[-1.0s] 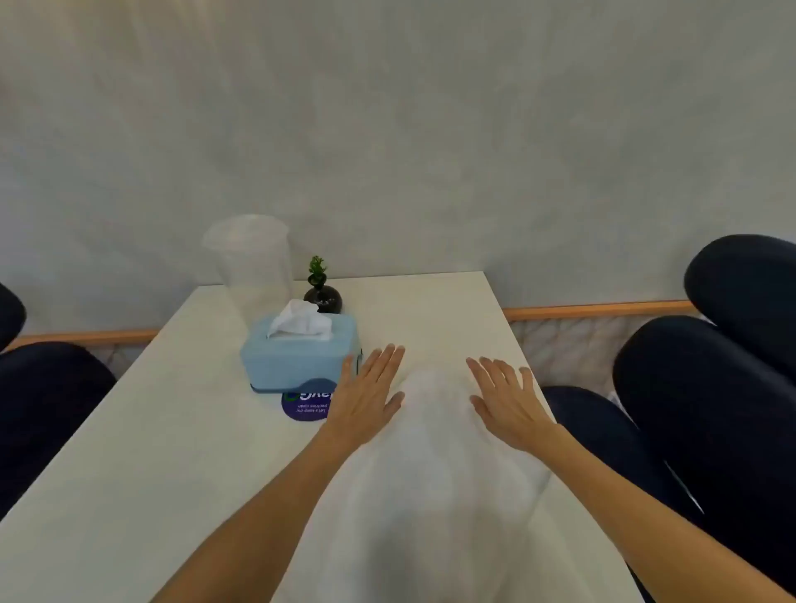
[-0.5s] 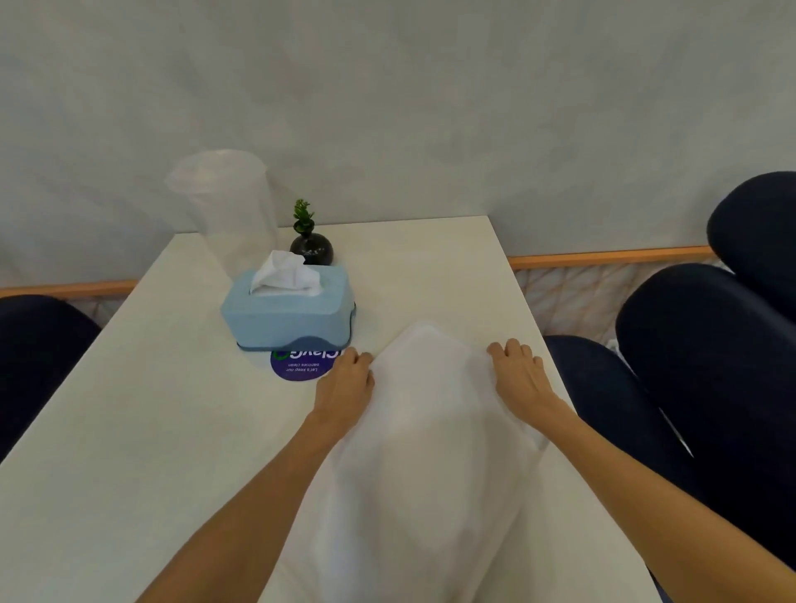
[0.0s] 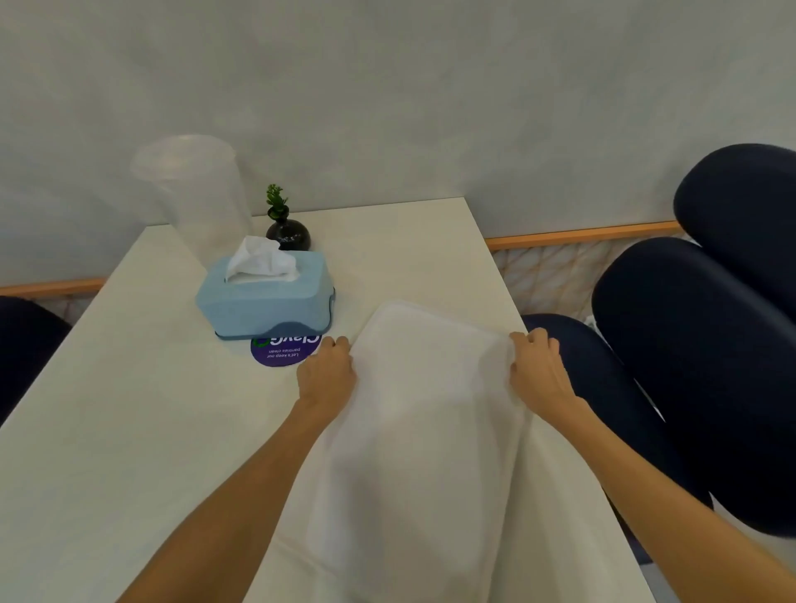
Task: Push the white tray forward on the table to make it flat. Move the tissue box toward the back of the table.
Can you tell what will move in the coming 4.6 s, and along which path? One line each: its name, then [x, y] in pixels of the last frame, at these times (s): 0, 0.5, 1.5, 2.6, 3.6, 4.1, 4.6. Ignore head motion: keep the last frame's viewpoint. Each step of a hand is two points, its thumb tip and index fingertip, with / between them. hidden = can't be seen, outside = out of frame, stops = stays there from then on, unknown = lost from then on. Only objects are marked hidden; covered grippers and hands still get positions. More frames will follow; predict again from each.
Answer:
white plastic tray: [417, 441] [434, 439] [455, 371] [449, 437] stops
light blue tissue box: [266, 295] [266, 295] [266, 295] [281, 285] [292, 262] [406, 223] [436, 195]
left hand: [347, 352]/[341, 348] [348, 390]/[340, 384] [371, 351]/[364, 345] [222, 283]/[242, 292] [268, 271]/[275, 259] [371, 222]/[370, 227] [400, 196]/[395, 205]
right hand: [520, 355]/[518, 333] [533, 384]/[532, 383] [537, 320]/[534, 312] [338, 274]/[350, 284] [355, 253]/[376, 255] [445, 222]/[447, 226] [467, 184]/[467, 196]

